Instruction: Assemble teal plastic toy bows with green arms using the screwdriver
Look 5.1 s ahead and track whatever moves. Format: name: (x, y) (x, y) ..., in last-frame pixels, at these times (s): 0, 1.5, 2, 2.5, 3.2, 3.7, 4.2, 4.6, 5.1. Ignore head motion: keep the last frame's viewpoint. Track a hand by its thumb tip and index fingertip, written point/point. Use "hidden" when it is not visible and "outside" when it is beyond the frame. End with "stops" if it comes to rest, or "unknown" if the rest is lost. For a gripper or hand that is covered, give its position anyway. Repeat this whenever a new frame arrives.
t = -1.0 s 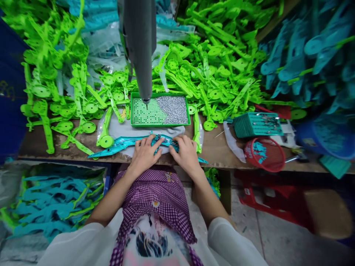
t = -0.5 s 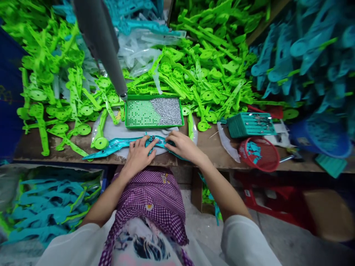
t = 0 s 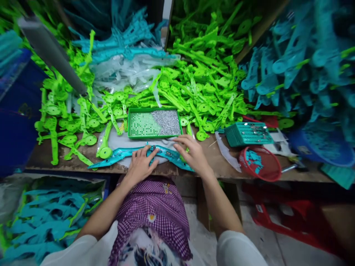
teal bow cover half: hidden hidden hidden hidden (251, 108) (154, 150) (147, 151) stops
left hand: (156, 161)/(158, 150) (151, 158)/(156, 149) (150, 158)/(157, 150) (153, 161)/(157, 151) (154, 162)/(156, 152) (155, 165)/(158, 158) (156, 162)/(158, 154) (157, 165)/(157, 153) (158, 170)/(156, 151)
right hand: (172, 147)/(168, 143) outside unknown

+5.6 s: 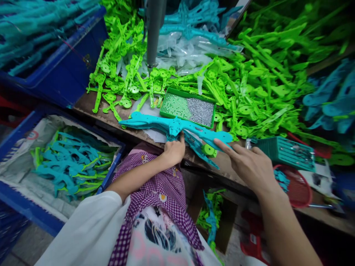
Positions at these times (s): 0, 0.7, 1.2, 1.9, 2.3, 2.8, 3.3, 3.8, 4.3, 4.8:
gray electric screwdriver: (155, 26) (155, 26) (155, 26) (155, 26) (155, 26) (155, 26) (155, 26) (155, 26) (155, 26) (178, 33)
left hand: (179, 147)/(182, 132) (180, 145)/(182, 133) (181, 146)/(181, 135) (178, 147)/(184, 133) (179, 147)/(182, 135) (184, 146)/(183, 135) (165, 130)/(170, 119) (162, 130)/(166, 122) stops
right hand: (231, 152)/(214, 141) (223, 155)/(210, 143) (211, 159)/(205, 147) (212, 156)/(208, 145) (212, 155)/(208, 145) (213, 155)/(208, 144) (211, 156)/(208, 146) (187, 144)/(184, 133) (181, 141)/(176, 132) (167, 47)/(168, 52)

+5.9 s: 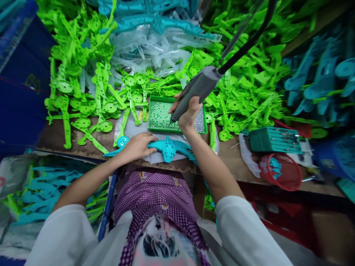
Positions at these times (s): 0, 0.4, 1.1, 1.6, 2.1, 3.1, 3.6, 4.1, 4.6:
gray electric screwdriver: (195, 92) (220, 118) (190, 121) (195, 93) (196, 94) (220, 148) (214, 156) (213, 148) (217, 99)
teal bow cover half: (168, 149) (168, 149) (168, 151) (168, 148) (168, 149) (168, 150) (168, 150) (168, 151) (164, 156)
left hand: (155, 149)/(157, 141) (155, 149)/(157, 142) (155, 149)/(157, 142) (158, 149)/(158, 140) (157, 149)/(157, 141) (156, 149)/(156, 142) (157, 150)/(157, 141) (157, 151)/(158, 142) (114, 138)/(113, 137)
right hand: (198, 93)/(176, 96) (227, 133)/(186, 120) (187, 136)/(169, 131) (187, 100)/(177, 102) (186, 99)/(174, 101) (209, 165)/(185, 145) (200, 168)/(182, 152) (205, 161)/(184, 145) (206, 118)/(187, 112)

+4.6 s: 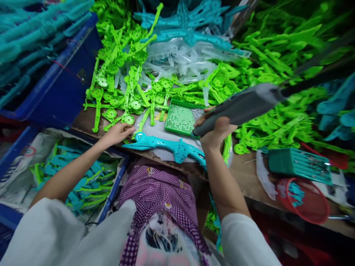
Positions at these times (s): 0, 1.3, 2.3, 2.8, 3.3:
gray electric screwdriver: (239, 108) (192, 98) (187, 113) (162, 114) (177, 106)
left hand: (135, 130)/(133, 130) (148, 134)/(142, 127) stops
right hand: (226, 121)/(208, 115) (186, 100)/(175, 103) (179, 126)/(159, 115) (150, 129)/(144, 129) (169, 116)/(154, 112)

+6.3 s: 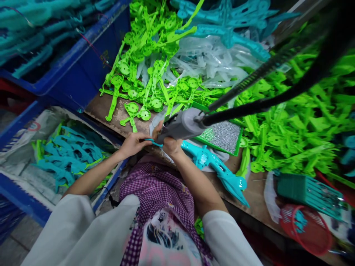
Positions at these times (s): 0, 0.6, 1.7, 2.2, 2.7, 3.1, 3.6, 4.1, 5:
gray electric screwdriver: (183, 125) (256, 111) (296, 112) (224, 126) (251, 124) (250, 112) (250, 112) (268, 131) (253, 114)
left hand: (153, 141)/(152, 143) (151, 141)/(153, 138) (163, 148)/(165, 136) (170, 150)/(175, 136) (173, 149)/(175, 137) (182, 149)/(182, 140) (183, 148)/(181, 140) (183, 148)/(186, 142) (184, 149)/(186, 140)
right hand: (166, 142)/(160, 138) (246, 109)/(224, 107) (266, 120)/(235, 110) (209, 139)/(190, 131) (238, 133)/(207, 122) (239, 116)/(222, 112) (236, 117)/(221, 113) (257, 144)/(222, 127) (244, 112)/(224, 110)

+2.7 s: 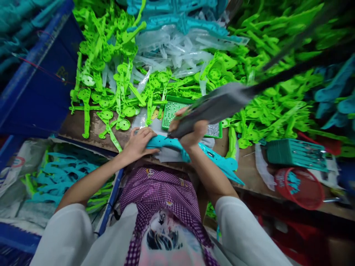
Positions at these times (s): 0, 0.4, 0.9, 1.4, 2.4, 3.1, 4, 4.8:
gray electric screwdriver: (211, 109) (213, 96) (213, 96) (227, 113) (215, 97) (249, 92) (300, 144) (289, 143)
left hand: (158, 149)/(156, 136) (166, 146)/(165, 137) (167, 145)/(164, 137) (168, 145)/(169, 138) (168, 145)/(169, 136) (169, 144)/(169, 136) (168, 144)/(169, 135) (183, 156)/(189, 143)
right hand: (199, 122)/(175, 116) (204, 103)/(191, 101) (201, 105)/(190, 103) (218, 130)/(190, 118) (206, 98)/(191, 99) (233, 105)/(210, 101) (283, 154)/(243, 134) (271, 153)/(232, 130)

